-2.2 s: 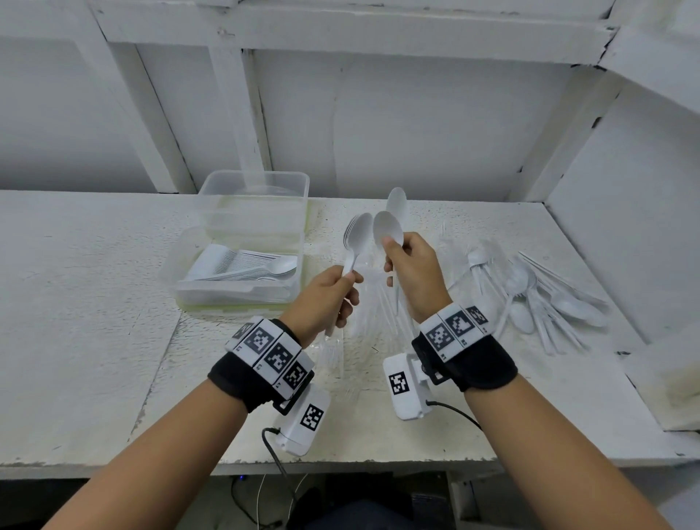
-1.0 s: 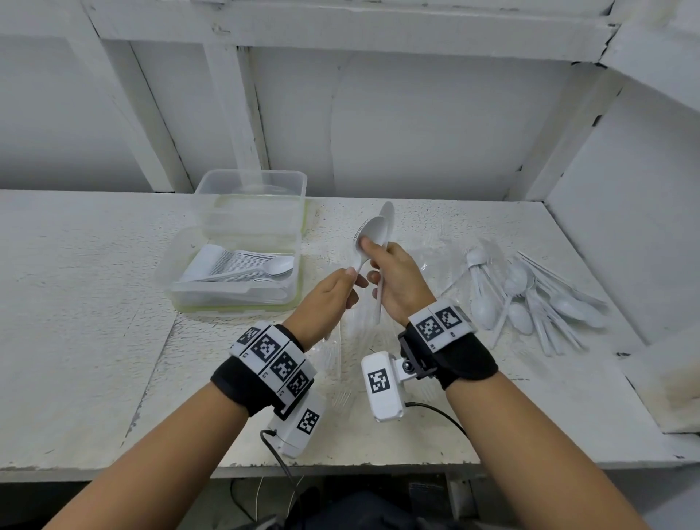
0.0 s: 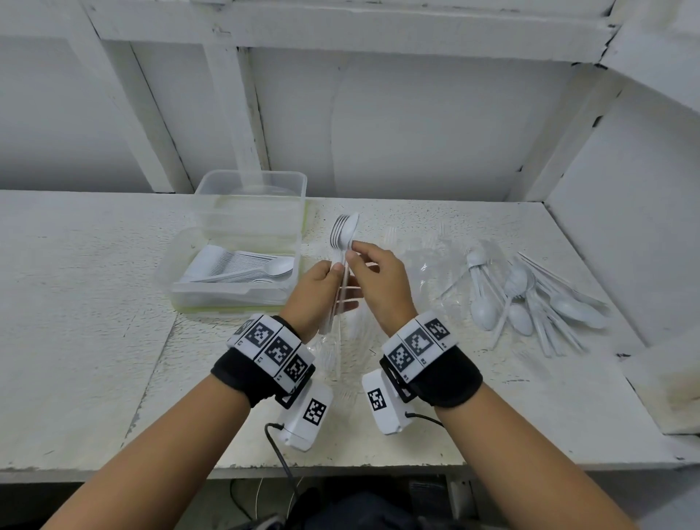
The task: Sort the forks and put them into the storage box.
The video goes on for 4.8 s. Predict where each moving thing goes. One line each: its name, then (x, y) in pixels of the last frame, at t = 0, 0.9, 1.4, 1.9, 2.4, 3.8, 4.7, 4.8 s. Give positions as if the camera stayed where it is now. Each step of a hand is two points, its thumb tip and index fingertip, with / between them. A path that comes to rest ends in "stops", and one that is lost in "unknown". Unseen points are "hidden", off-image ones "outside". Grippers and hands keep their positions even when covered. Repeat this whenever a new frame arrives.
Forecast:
stack of white plastic spoons: (339, 262) (339, 268) (320, 297) (301, 247) (263, 232) (224, 280) stops
left hand: (340, 261)/(353, 273) (340, 270)/(350, 285) (313, 311)/(312, 291) (234, 257)/(245, 255) (242, 271)/(246, 271) (174, 240)/(174, 230) (162, 248)/(174, 236) (159, 242)/(170, 232)
right hand: (351, 248)/(346, 239) (359, 240)/(358, 238) (327, 312)/(326, 296) (326, 254)/(328, 242) (287, 241)/(290, 232) (240, 275)/(239, 272) (248, 261)/(244, 263) (249, 255)/(243, 255)

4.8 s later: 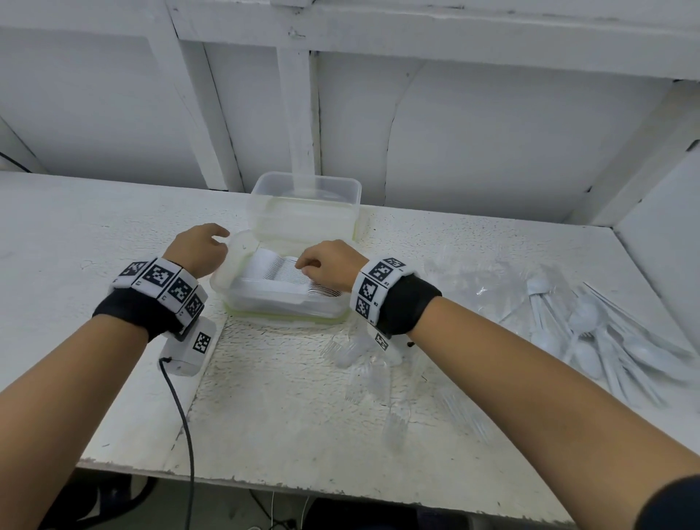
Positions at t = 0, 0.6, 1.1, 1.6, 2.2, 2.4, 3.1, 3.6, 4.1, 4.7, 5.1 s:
bunch of white plastic spoons: hidden hidden hidden (529, 299) (526, 296) (530, 297) (496, 302) (439, 291) (430, 283) (558, 342) (561, 361)
few white plastic spoons: hidden hidden hidden hidden hidden hidden (536, 347) (529, 308) (545, 277) (642, 285) (633, 288)
left hand: (217, 245)/(227, 234) (439, 279)/(445, 275) (519, 298)/(519, 294) (521, 315)/(499, 304) (502, 311)/(493, 305) (496, 314)/(500, 310) (479, 296)/(477, 292) (418, 289)/(411, 296) (420, 287)/(411, 292) (542, 344)/(547, 337) (526, 349)/(524, 343)
right hand: (304, 265)/(297, 263) (504, 307)/(492, 300) (567, 336)/(557, 331) (566, 328)/(555, 328) (559, 325)/(548, 325) (555, 331)/(547, 325) (530, 362)/(533, 333) (530, 310)/(528, 316) (563, 272)/(552, 272) (668, 272)/(673, 264) (635, 276)/(629, 273)

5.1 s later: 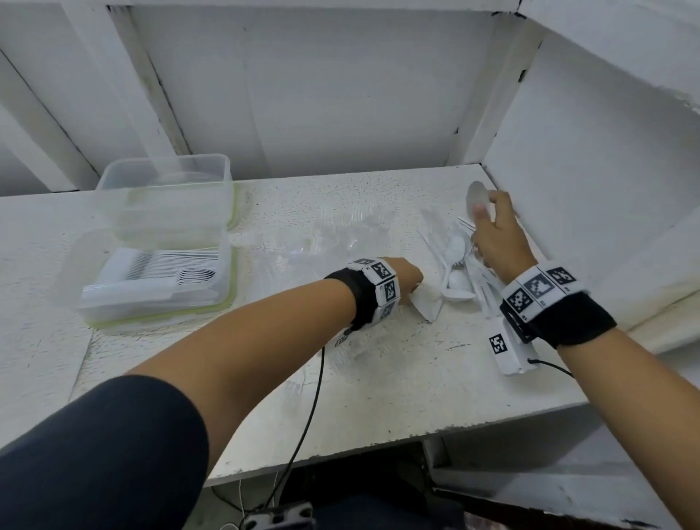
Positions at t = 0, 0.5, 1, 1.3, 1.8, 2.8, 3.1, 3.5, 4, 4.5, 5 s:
bunch of white plastic spoons: (437, 292) (403, 210) (339, 200) (349, 218) (413, 222) (426, 257) (393, 230) (357, 230) (286, 234) (259, 255) (257, 268)
few white plastic spoons: (478, 213) (479, 215) (435, 267) (438, 267) (476, 245) (489, 232) (458, 232) (413, 238) (393, 277) (396, 281) (370, 252)
white plastic spoon: hidden hidden (431, 280) (431, 280) (431, 280) (431, 280) (431, 280) (431, 280) (363, 313) (369, 313) (377, 313)
left hand: (407, 289)/(408, 284) (397, 218)/(390, 224) (334, 197)/(345, 222) (348, 208)/(356, 228) (411, 241)/(402, 250) (409, 263)/(404, 261) (383, 238)/(379, 252) (354, 243)/(357, 254) (299, 244)/(299, 255) (272, 261)/(279, 272) (270, 273)/(278, 286)
right hand: (476, 202)/(475, 201) (477, 210)/(466, 222) (435, 281)/(444, 292) (433, 280)/(428, 287) (472, 247)/(464, 254) (478, 247)/(474, 242) (450, 253)/(456, 260) (395, 252)/(395, 260) (391, 285)/(387, 295) (396, 298)/(391, 300) (369, 265)/(368, 259)

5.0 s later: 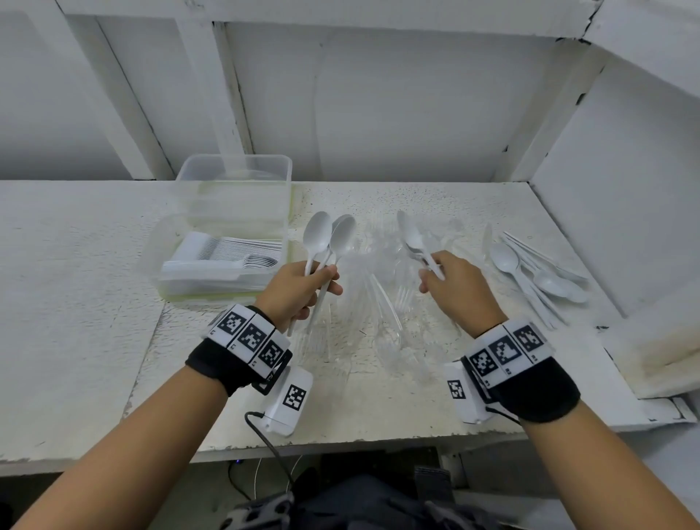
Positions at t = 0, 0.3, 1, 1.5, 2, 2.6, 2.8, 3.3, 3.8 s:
bunch of white plastic spoons: (320, 258) (323, 265) (325, 271) (334, 280) (341, 289) (340, 305) (340, 301) (340, 307) (328, 274)
few white plastic spoons: (424, 254) (376, 245) (358, 245) (359, 248) (379, 232) (367, 242) (377, 233) (374, 235) (361, 242)
left hand: (332, 264)/(337, 277) (335, 268)/(339, 284) (344, 280)/(338, 288) (347, 285)/(350, 295) (349, 295)/(358, 311) (339, 303)/(356, 326) (346, 271)/(360, 311) (348, 278)/(368, 302) (332, 262)/(341, 272)
right hand: (424, 265)/(422, 260) (365, 254)/(364, 243) (353, 263)/(340, 269) (354, 266)/(345, 267) (361, 252)/(360, 230) (356, 260)/(358, 247) (358, 255)/(365, 243) (364, 252)/(357, 255) (367, 252)/(367, 239)

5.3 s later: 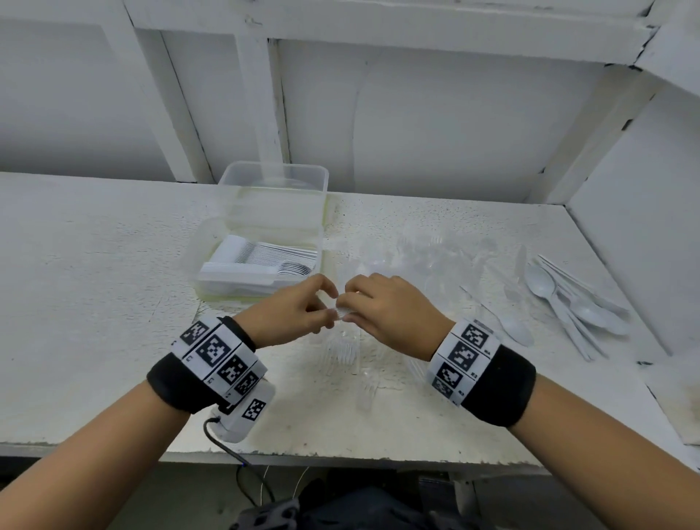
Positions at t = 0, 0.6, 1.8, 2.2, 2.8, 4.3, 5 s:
bunch of white plastic spoons: (341, 311) (262, 226) (250, 263) (255, 263) stops
white plastic spoon: (499, 318) (499, 318) (499, 318) (499, 318) (499, 318) (463, 242) (455, 280)
bunch of white plastic cutlery: (577, 303) (577, 303) (577, 303) (577, 303) (577, 303) (531, 320) (517, 328)
left hand: (339, 310)/(338, 297) (251, 263)/(257, 254) (202, 236)/(200, 228) (199, 233)/(197, 225) (401, 251)/(406, 247) (484, 238)/(483, 237) (469, 279)/(460, 283)
right hand: (346, 315)/(347, 312) (283, 229)/(286, 222) (272, 252)/(273, 258) (277, 247)/(279, 257) (462, 265)/(453, 266) (538, 289)/(533, 300) (523, 303)/(526, 309)

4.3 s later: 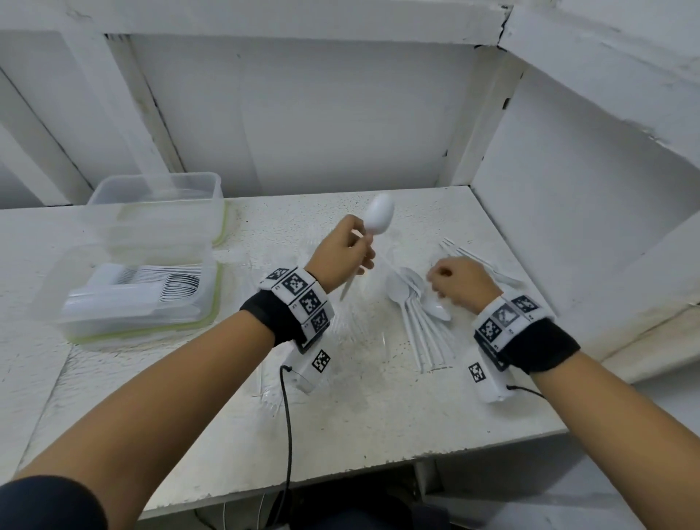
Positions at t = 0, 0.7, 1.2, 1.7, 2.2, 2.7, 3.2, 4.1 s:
white plastic spoon: (369, 235) (369, 273) (366, 274) (371, 269) (397, 277) (386, 272) (314, 227) (355, 249)
white plastic spoon: hidden hidden hidden (429, 266) (457, 236) (463, 221) (452, 237) (435, 264)
white plastic spoon: (406, 311) (406, 311) (406, 311) (406, 311) (406, 311) (406, 311) (316, 271) (348, 267)
bunch of white plastic cutlery: (432, 306) (423, 315) (411, 307) (427, 317) (427, 317) (427, 317) (409, 299) (418, 319)
left hand: (370, 233)/(369, 232) (365, 275)/(361, 279) (359, 278)/(355, 284) (367, 271)/(360, 270) (388, 283)/(378, 285) (370, 279)/(364, 277) (326, 242)/(319, 243) (367, 264)/(365, 266)
right hand: (435, 274)/(434, 285) (425, 289)/(432, 294) (415, 318)/(421, 313) (455, 265)/(439, 249) (485, 215)/(482, 209) (455, 217)/(457, 204) (395, 321)/(413, 311) (433, 269)/(431, 284)

